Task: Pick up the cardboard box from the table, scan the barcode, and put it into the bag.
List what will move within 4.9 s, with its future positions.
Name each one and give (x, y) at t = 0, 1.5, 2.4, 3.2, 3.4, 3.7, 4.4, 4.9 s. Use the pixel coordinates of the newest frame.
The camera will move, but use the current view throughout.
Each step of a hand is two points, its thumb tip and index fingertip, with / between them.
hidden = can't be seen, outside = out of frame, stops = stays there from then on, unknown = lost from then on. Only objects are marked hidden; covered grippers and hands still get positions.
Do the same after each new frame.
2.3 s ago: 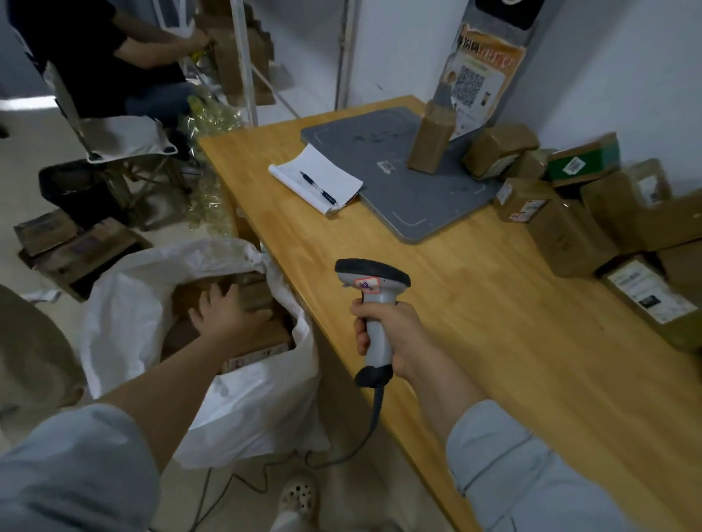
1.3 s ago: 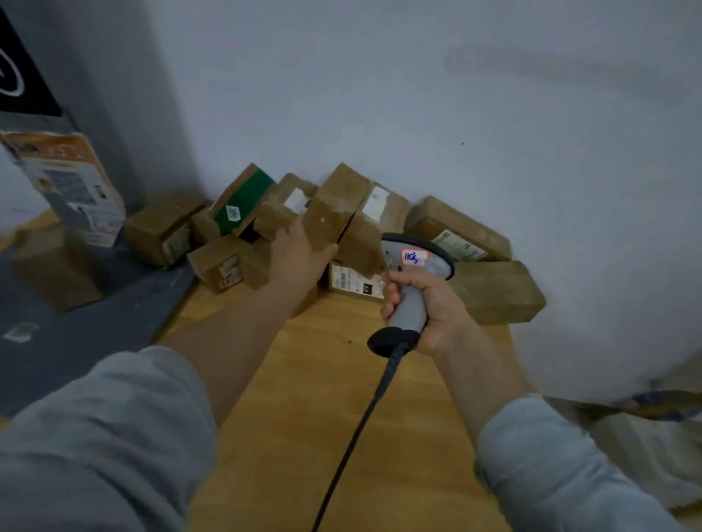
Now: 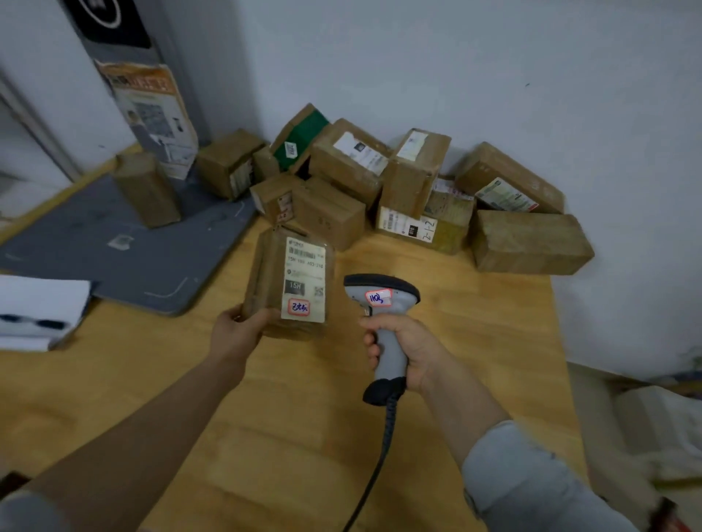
handheld barcode scanner: (385, 329) (261, 331) (17, 477) (162, 395) (274, 341) (415, 272) (479, 257) (429, 303)
taped cardboard box with red-edged sticker: (291, 283) (205, 292) outside outside stops
cardboard box with two white labels: (415, 172) (415, 172) (415, 172) (415, 172) (415, 172) (415, 172) (415, 178) (352, 234)
left hand: (286, 313)/(269, 305) (174, 341)/(139, 327) outside (80, 398)/(16, 386) (206, 324)/(169, 292) (356, 251)/(323, 224) (428, 180)/(380, 159) (346, 250)/(305, 239)
right hand: (356, 326)/(363, 326) (230, 348)/(237, 347) outside (124, 412)/(133, 413) (240, 346)/(245, 352) (383, 271)/(391, 273) (452, 251)/(460, 252) (398, 303)/(409, 302)

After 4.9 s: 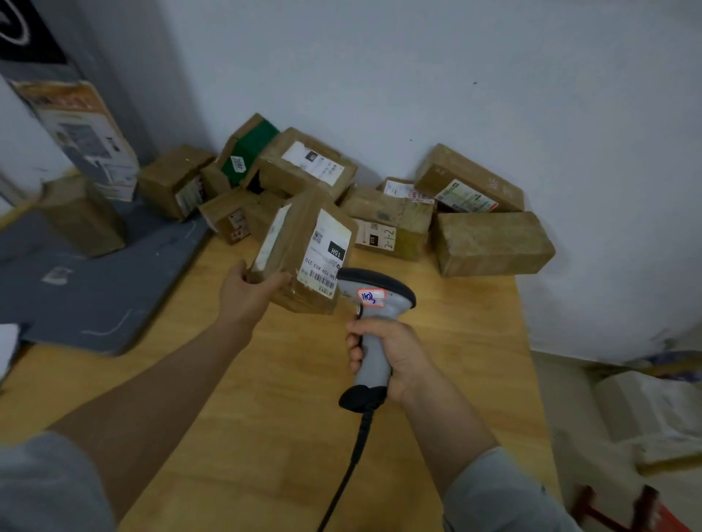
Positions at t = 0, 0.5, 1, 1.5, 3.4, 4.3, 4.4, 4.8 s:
handheld barcode scanner: (374, 329) (288, 373) (189, 394) (96, 424) outside outside outside outside
cardboard box with two white labels: (305, 250) (223, 260) (150, 272) (89, 298) outside outside outside outside
left hand: (291, 272)/(249, 261) (189, 300)/(152, 285) (87, 322)/(36, 310) outside outside outside outside outside
right hand: (342, 331)/(352, 330) (251, 384)/(262, 384) (153, 409)/(159, 412) (48, 440)/(56, 448) outside outside outside outside

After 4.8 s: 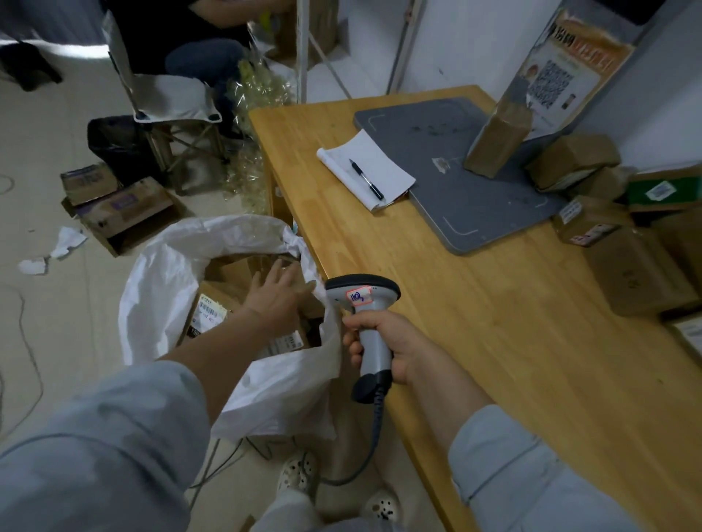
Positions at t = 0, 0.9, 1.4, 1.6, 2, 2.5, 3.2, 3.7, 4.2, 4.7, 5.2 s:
handheld barcode scanner: (370, 329) outside outside outside outside outside (673, 387) (625, 362) (603, 355) (582, 346) (492, 331)
oblong cardboard box with shipping label: (638, 271) (638, 271) (634, 269) (620, 264) (587, 268) (572, 282) (520, 264) (466, 265) (452, 262) (435, 259) (323, 246)
left hand: (294, 318)/(311, 281) (645, 302)/(681, 272) (671, 308)/outside (641, 292)/(672, 289) (625, 298)/(618, 261) (606, 296)/(568, 283) (587, 237)/(544, 221) (558, 215)/(511, 213) (540, 211)/(500, 208) (536, 212)/(479, 200) (379, 201)/(341, 193)
right hand: (338, 327)/(343, 331) outside outside outside (700, 374)/outside (679, 374)/(691, 383) (631, 377)/(646, 385) (585, 374)/(604, 379) (571, 367)/(577, 357) (548, 363)/(563, 351) (466, 343)/(478, 331)

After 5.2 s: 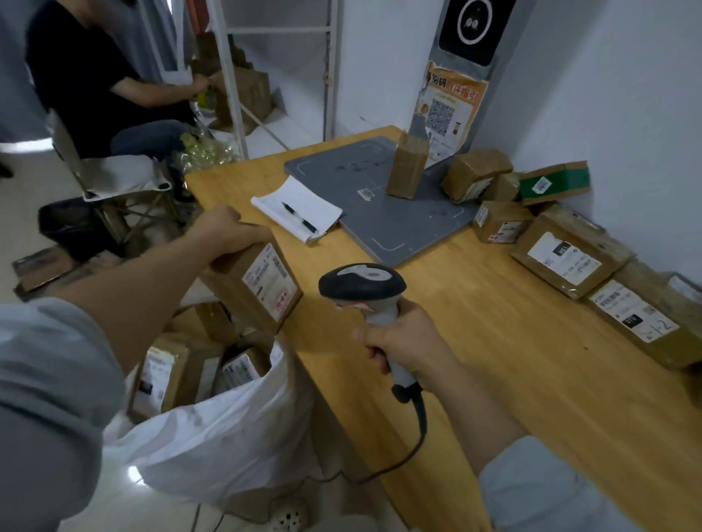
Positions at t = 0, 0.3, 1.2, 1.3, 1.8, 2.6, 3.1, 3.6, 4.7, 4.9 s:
handheld barcode scanner: (376, 318) (327, 319) (462, 220) (466, 217) (475, 224) (535, 397) (532, 440) (519, 405) (503, 356) (488, 347)
oblong cardboard box with shipping label: (252, 281) (215, 335) hidden hidden hidden hidden hidden hidden (230, 351) (230, 351)
small cardboard box labeled 150: (408, 166) (408, 166) (408, 166) (408, 166) (411, 170) (434, 339) (445, 359) (461, 347) (419, 293) (407, 288)
left hand: (280, 230)/(251, 230) (235, 293)/(213, 290) (403, 189)/(388, 182) (420, 173)/(396, 158) (431, 163)/(397, 145) (419, 363)/(422, 316) (463, 380)/(429, 329) (463, 360)/(438, 341) (410, 319)/(402, 300) (397, 315)/(389, 297)
right hand: (357, 333)/(365, 321) (307, 336)/(315, 326) (440, 216)/(445, 217) (446, 210)/(451, 211) (456, 215)/(462, 215) (503, 373)/(505, 372) (500, 415)/(504, 416) (492, 380)/(496, 389) (461, 348)/(475, 351) (448, 341)/(461, 343)

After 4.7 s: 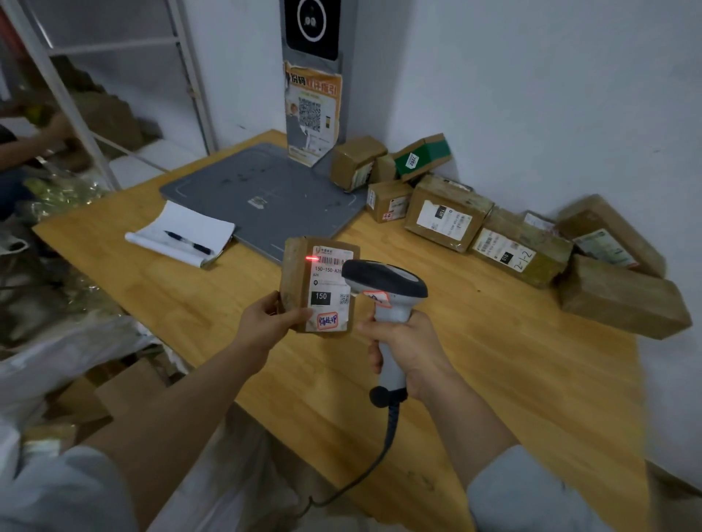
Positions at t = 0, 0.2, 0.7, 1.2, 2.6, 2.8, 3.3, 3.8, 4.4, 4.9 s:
handheld barcode scanner: (389, 320) (375, 317) (273, 333) (176, 416) (194, 415) (170, 406) (37, 336) (48, 320) (98, 398) (147, 448)
white woven bag: (132, 422) (132, 422) (132, 422) (132, 422) (89, 449) (53, 470) outside outside outside outside
small cardboard box labeled 150: (319, 285) (307, 284) (147, 319) (62, 425) (115, 490) (115, 490) (115, 490) (115, 490) hidden hidden
left hand: (312, 313)/(301, 297) (299, 313)/(287, 298) (153, 337)/(127, 343) (53, 444)/(17, 420) outside outside outside outside outside (72, 451)/(80, 404)
right hand: (354, 326)/(365, 325) (340, 323)/(350, 321) (244, 345)/(253, 341) (168, 436)/(166, 422) (177, 437)/(196, 425) (158, 431)/(169, 420) (30, 373)/(20, 367) (57, 355)/(47, 350) (103, 428)/(98, 419) (119, 486)/(143, 460)

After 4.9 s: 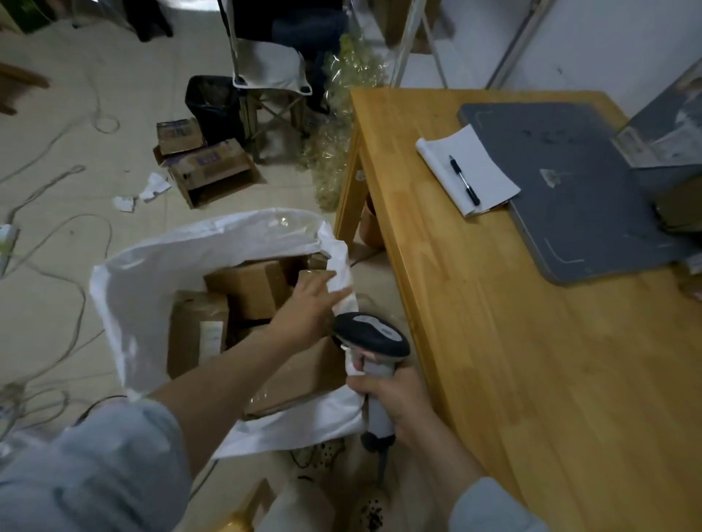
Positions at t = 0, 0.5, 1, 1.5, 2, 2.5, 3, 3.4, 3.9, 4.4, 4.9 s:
handheld barcode scanner: (374, 364) (385, 314) (409, 263) (471, 282) (483, 305) (609, 398) outside outside outside outside outside
white woven bag: (225, 332) (216, 338) (255, 317) (325, 306) (308, 307) (359, 309) hidden hidden hidden hidden hidden
wide taped cardboard box with white label: outside outside outside outside outside outside outside outside outside (678, 344) (677, 339)
left hand: (318, 312)/(341, 280) (324, 341)/(340, 332) (344, 255)/(373, 225) (401, 178)/(413, 176) (400, 225)/(406, 185) (525, 263)/(540, 226) outside outside outside outside outside
right hand: (348, 381)/(362, 367) (361, 320)/(365, 315) (385, 287)/(398, 267) (440, 299)/(459, 289) (451, 308)/(461, 302) (578, 357)/(569, 374) outside outside outside outside outside

